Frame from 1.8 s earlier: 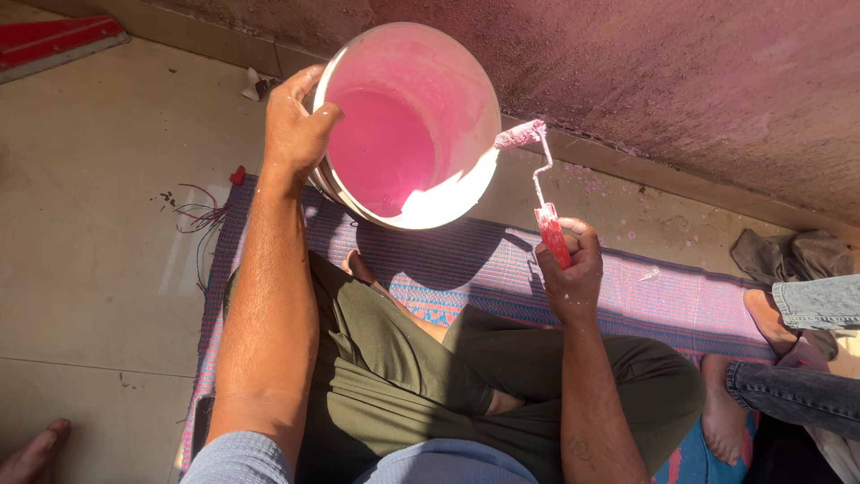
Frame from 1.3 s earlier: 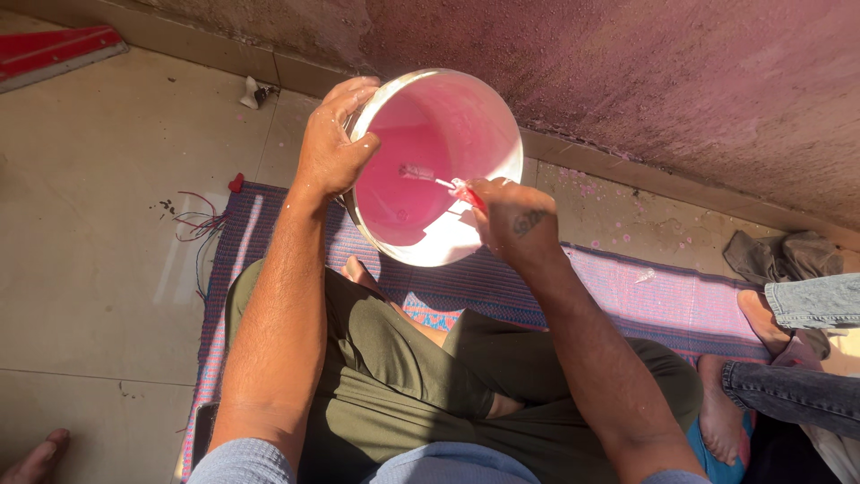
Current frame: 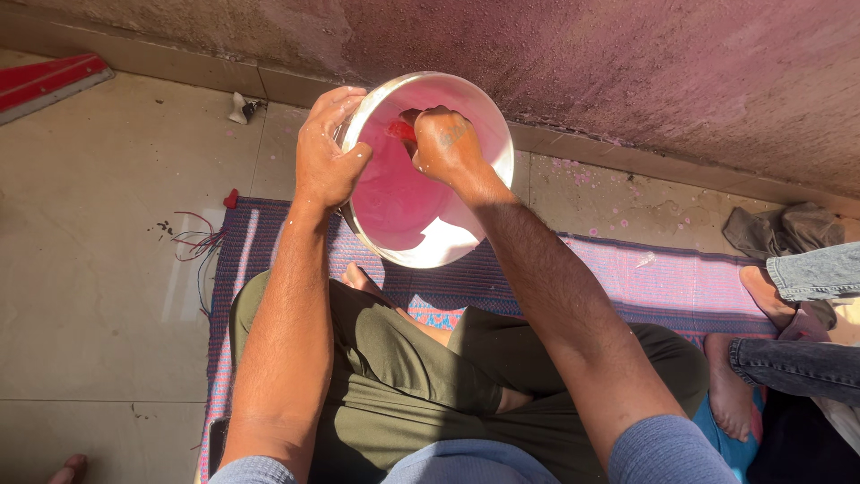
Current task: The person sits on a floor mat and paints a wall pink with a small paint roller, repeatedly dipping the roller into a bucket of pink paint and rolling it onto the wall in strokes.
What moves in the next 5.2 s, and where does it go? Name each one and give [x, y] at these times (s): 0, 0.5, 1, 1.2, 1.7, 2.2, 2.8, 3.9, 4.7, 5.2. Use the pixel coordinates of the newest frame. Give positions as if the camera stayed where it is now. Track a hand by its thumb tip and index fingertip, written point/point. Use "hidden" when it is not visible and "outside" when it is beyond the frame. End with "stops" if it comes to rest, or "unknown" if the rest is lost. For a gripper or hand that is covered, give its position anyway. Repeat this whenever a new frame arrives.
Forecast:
small paint roller with red handle: [403, 132] [434, 162] [395, 200] [398, 204] [445, 186] [402, 157] [394, 200] [417, 206] [402, 150] [421, 193]
right hand: [414, 143]/[409, 128] [447, 174]/[437, 167] [408, 220]/[398, 210] [407, 213]/[400, 197] [458, 192]/[465, 178] [409, 176]/[416, 160] [417, 220]/[407, 204] [421, 214]/[419, 207] [420, 170]/[428, 163] [426, 202]/[420, 194]

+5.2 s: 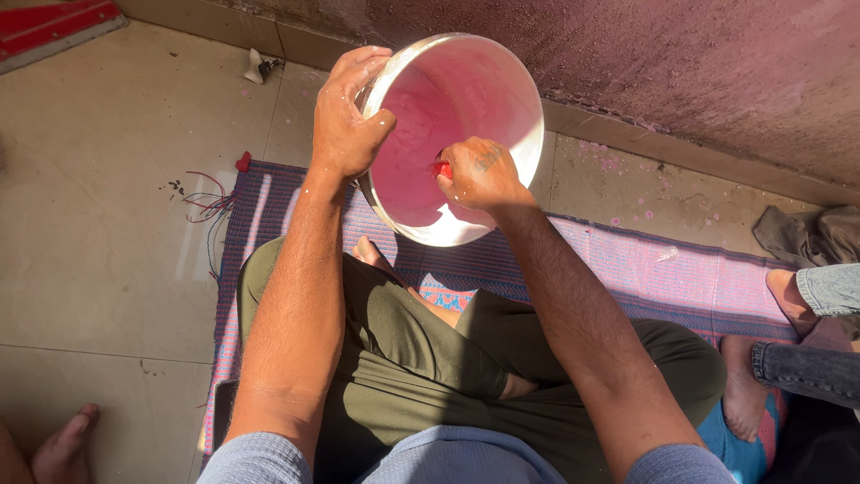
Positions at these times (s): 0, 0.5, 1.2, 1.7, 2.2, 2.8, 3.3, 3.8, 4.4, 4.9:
small paint roller with red handle: [439, 168] [450, 186] [420, 165] [429, 119] [393, 142] [430, 182] [469, 174] [450, 190] [436, 174] [438, 130]
right hand: [445, 178]/[438, 169] [454, 202]/[463, 184] [422, 178]/[420, 167] [437, 131]/[437, 116] [395, 156]/[418, 160] [435, 190]/[431, 180] [470, 186]/[488, 166] [450, 196]/[453, 186] [437, 181]/[439, 173] [445, 146]/[452, 136]

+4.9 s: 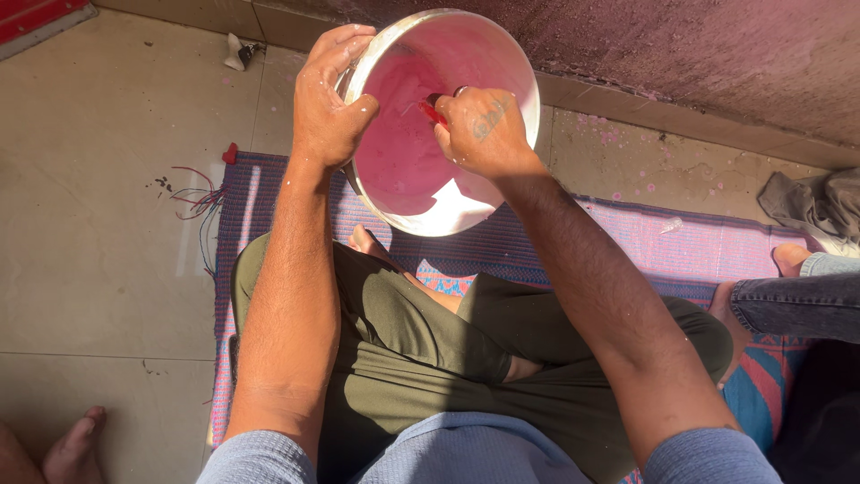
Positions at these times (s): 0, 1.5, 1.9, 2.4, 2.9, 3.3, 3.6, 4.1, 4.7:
small paint roller with red handle: [429, 109] [410, 160] [414, 116] [388, 127] [419, 166] [472, 142] [482, 146] [416, 129] [404, 100]
left hand: [368, 102]/[376, 48] [367, 102]/[377, 49] [364, 104]/[374, 47] [364, 104]/[373, 50] [356, 101]/[364, 43] [360, 100]/[368, 45] [355, 97]/[361, 41] [363, 56]/[364, 40] [362, 61]/[364, 44]
right hand: [437, 126]/[444, 115] [413, 167]/[418, 154] [436, 121]/[429, 134] [395, 135]/[393, 120] [420, 170]/[423, 168] [484, 162]/[482, 128] [508, 179]/[500, 143] [446, 167]/[444, 128] [411, 126]/[408, 90]

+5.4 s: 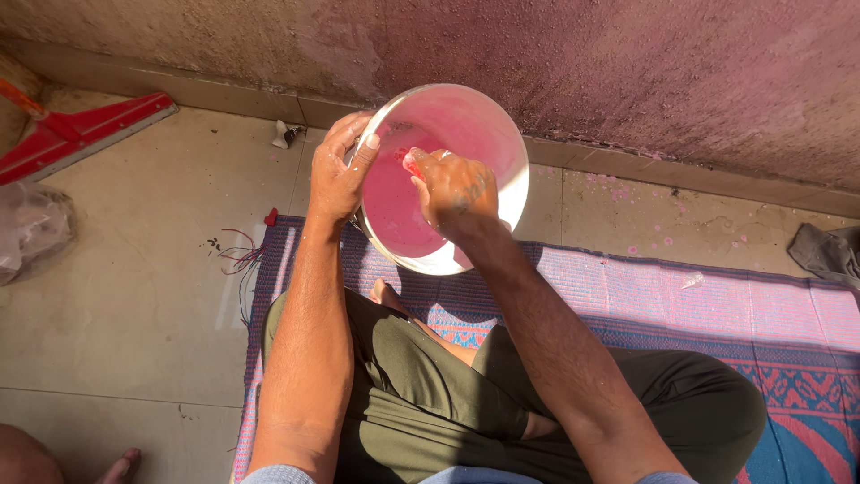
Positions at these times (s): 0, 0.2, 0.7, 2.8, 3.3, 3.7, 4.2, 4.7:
white plastic paint bucket: [439, 179] [438, 178] [428, 168] [363, 153] [364, 152] [371, 151] [372, 150] [361, 150]
small paint roller with red handle: [407, 157] [418, 157] [419, 161] hidden [766, 15] outside outside [733, 15]
left hand: [379, 138]/[380, 121] [375, 137]/[379, 122] [360, 129]/[363, 116] [281, 119]/[273, 115] [277, 119]/[271, 114] [287, 118]/[273, 113] [296, 114]/[271, 106] [286, 118]/[266, 107]
right hand: [413, 179]/[412, 154] [435, 190]/[447, 178] [434, 193]/[438, 161] unknown

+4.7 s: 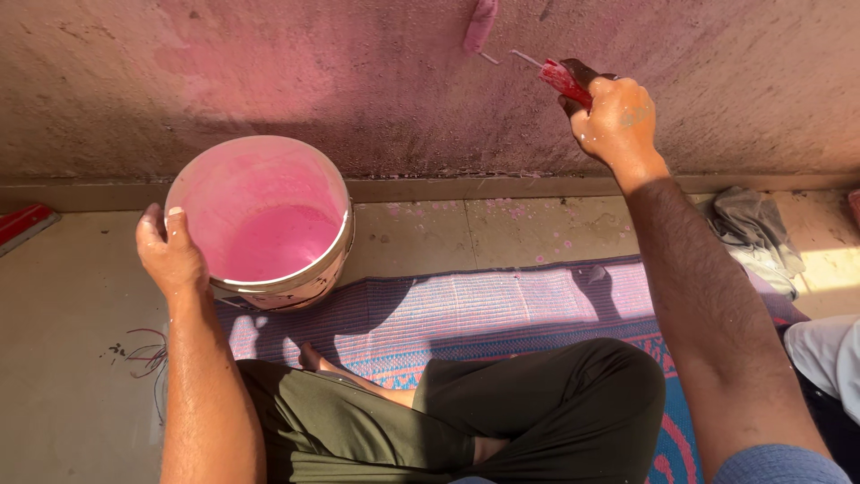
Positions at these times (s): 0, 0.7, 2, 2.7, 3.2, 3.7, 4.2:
white plastic paint bucket: [262, 223] [260, 222] [269, 228] [281, 226] stops
small paint roller with red handle: [542, 66] [553, 66] outside [205, 21] [187, 24] outside [173, 27]
left hand: [176, 209]/[154, 202] [187, 213]/[155, 204] [339, 23]/[335, 30] [222, 0]/[208, 13] [197, 39]/[157, 21] outside [177, 74]/[137, 64]
right hand: [569, 102]/[587, 96] [563, 107]/[573, 95] [338, 84]/[360, 42] [323, 256]/[323, 248] [347, 265]/[338, 248] [449, 237]/[445, 218] [406, 262]/[403, 236]

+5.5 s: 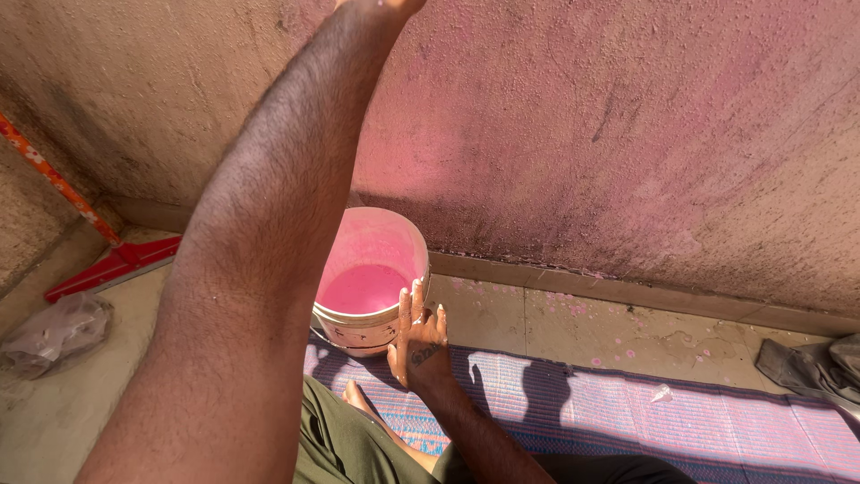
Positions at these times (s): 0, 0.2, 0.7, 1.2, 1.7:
small paint roller with red handle: hidden hidden [305, 165] [321, 167] [454, 175]

